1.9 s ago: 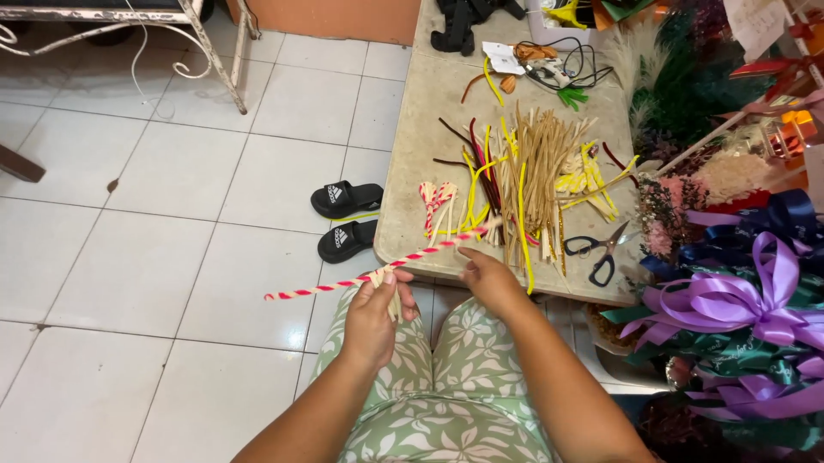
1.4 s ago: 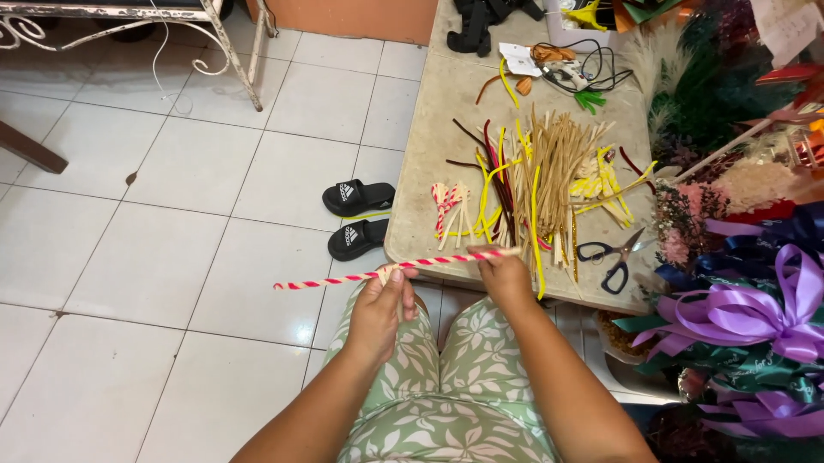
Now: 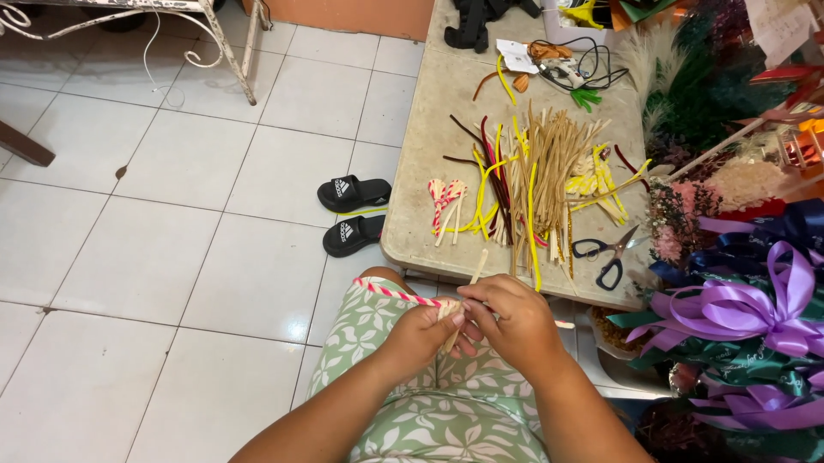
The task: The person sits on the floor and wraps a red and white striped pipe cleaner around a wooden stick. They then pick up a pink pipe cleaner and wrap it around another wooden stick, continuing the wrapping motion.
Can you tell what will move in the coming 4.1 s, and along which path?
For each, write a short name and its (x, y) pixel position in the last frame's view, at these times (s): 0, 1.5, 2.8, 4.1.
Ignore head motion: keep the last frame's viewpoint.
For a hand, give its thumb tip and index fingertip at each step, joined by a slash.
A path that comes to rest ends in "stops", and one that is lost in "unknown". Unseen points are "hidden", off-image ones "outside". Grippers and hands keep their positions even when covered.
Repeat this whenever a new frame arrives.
red and white striped pipe cleaner with cream strands: (445, 306) (450, 314) (450, 319) (456, 321)
short cream pipe cleaner piece: (475, 278) (471, 331) (461, 301) hidden
left hand: (463, 314)/(475, 322) (466, 316)/(463, 342) (468, 321)/(468, 339) (472, 343)/(461, 361)
right hand: (468, 302)/(462, 291) (474, 313)/(464, 308) (473, 316)/(468, 310) (457, 324)/(455, 325)

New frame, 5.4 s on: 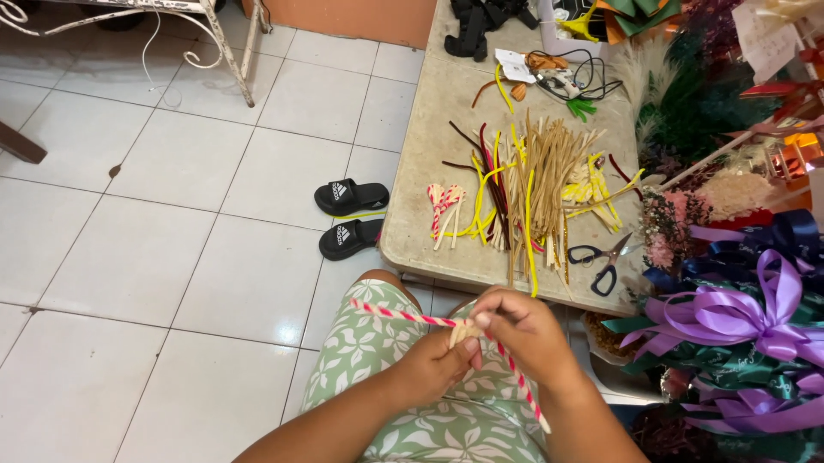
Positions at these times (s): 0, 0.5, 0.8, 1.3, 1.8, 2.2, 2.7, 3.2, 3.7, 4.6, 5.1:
red and white striped pipe cleaner with cream strands: (463, 327) (466, 319) (465, 317) (446, 305) (436, 302) (437, 302) (450, 306) (453, 304) (476, 308) (475, 319) (465, 306)
left hand: (473, 339)/(476, 367) (475, 328)/(482, 356) (477, 324)/(492, 348) (458, 305)/(476, 299) (449, 300)/(475, 303) (447, 300)/(465, 319) (462, 307)/(477, 308) (467, 312)/(468, 280) (453, 308)/(466, 278) (476, 320)/(500, 315) (467, 307)/(489, 301)
right hand: (478, 317)/(475, 319) (488, 326)/(486, 321) (486, 321)/(489, 324) (468, 318)/(475, 301) (462, 318)/(462, 324) (454, 326)/(442, 314) (456, 328)/(439, 316) (460, 332)/(443, 332) (476, 328)/(471, 348) (464, 340)/(447, 350) (486, 327)/(485, 322)

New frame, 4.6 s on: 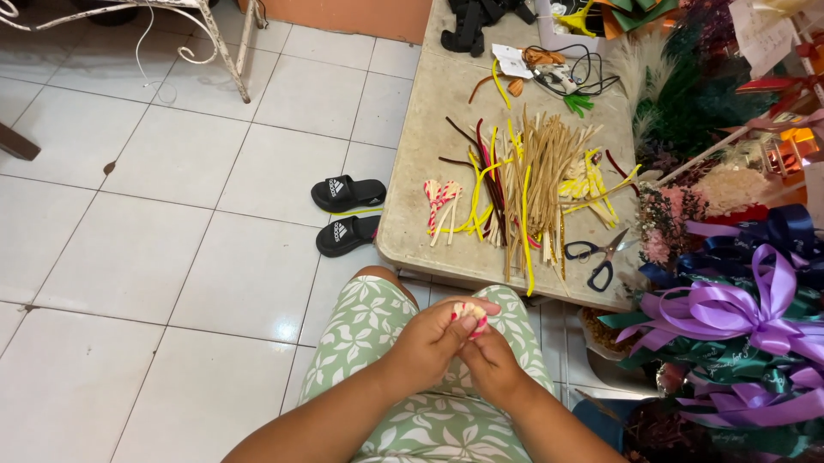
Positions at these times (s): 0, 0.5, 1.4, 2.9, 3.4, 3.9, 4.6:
red and white striped pipe cleaner with cream strands: (470, 315) (460, 302) (455, 297) (454, 305) (452, 300) stops
left hand: (470, 316)/(494, 311) (462, 303)/(484, 297) (462, 296)/(478, 296) (473, 311)/(491, 316) (468, 307)/(488, 307) (469, 308)/(487, 304) (467, 305)/(479, 294)
right hand: (460, 336)/(443, 346) (481, 322)/(480, 318) (463, 314)/(449, 316) (450, 329)/(443, 336) (454, 330)/(449, 331) (454, 329)/(454, 317) (455, 326)/(460, 317)

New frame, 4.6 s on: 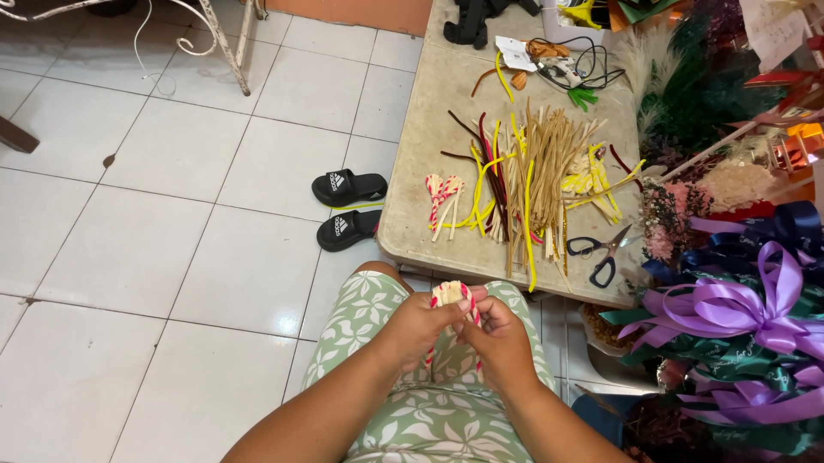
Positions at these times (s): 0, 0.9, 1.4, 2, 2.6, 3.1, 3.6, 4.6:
red and white striped pipe cleaner with cream strands: (451, 296) (451, 292) (456, 296) (451, 293) (457, 294) (469, 293) (475, 296) (470, 310)
left hand: (469, 302)/(482, 291) (465, 294)/(482, 282) (468, 298)/(490, 292) (466, 294)/(485, 299) (469, 299)/(474, 282) (457, 300)/(468, 299) (456, 300)/(473, 288) (474, 323)/(474, 334)
right hand: (457, 323)/(462, 314) (455, 325)/(462, 309) (461, 318)/(451, 317) (465, 317)/(454, 332) (461, 317)/(450, 335) (462, 312)/(458, 337) (462, 312)/(455, 329) (462, 336)/(454, 354)

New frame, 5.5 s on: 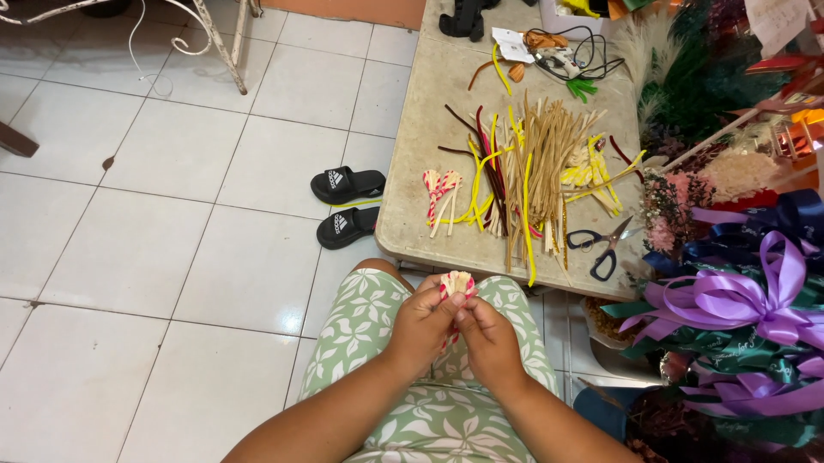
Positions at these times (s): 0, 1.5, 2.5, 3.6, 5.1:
red and white striped pipe cleaner with cream strands: (456, 287) (475, 291) (463, 286) (466, 288) (477, 295)
left hand: (459, 295)/(471, 291) (462, 298)/(469, 316) (457, 292)/(458, 307) (461, 290)/(454, 311) (475, 311)/(472, 332)
right hand: (459, 311)/(448, 309) (472, 307)/(462, 317) (474, 300)/(475, 299) (468, 303)/(480, 282) (490, 305)/(484, 297)

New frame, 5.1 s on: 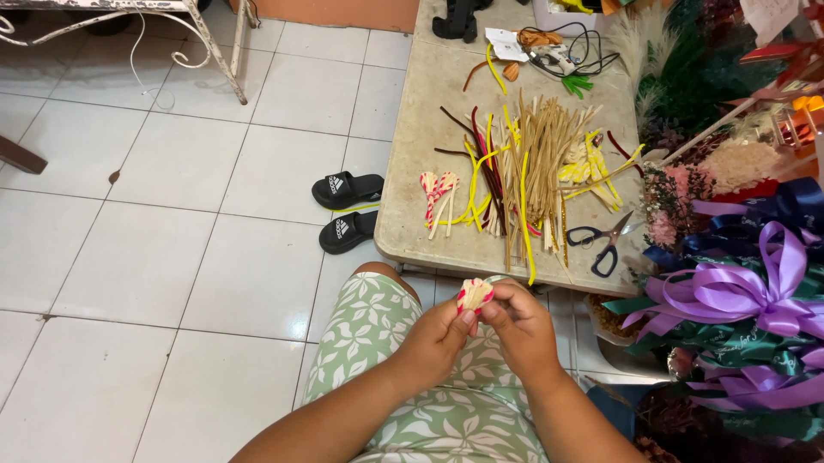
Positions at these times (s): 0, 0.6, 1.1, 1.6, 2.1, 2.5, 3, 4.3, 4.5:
red and white striped pipe cleaner with cream strands: (474, 296) (468, 298) (444, 279) (451, 283) (452, 287) (441, 284) (442, 284) (432, 283) (435, 287)
left hand: (472, 312)/(470, 333) (470, 317)/(479, 334) (452, 289)/(467, 304) (459, 295)/(474, 277) (465, 307)/(473, 292) (459, 298)/(461, 296) (462, 295)/(462, 303) (455, 287)/(461, 282) (459, 292)/(465, 286)
right hand: (486, 305)/(481, 298) (476, 304)/(473, 327) (467, 311)/(460, 289) (466, 309)/(456, 310) (466, 310)/(461, 326) (456, 318)/(453, 301) (464, 307)/(455, 315) (461, 313)/(468, 295) (464, 305)/(469, 299)

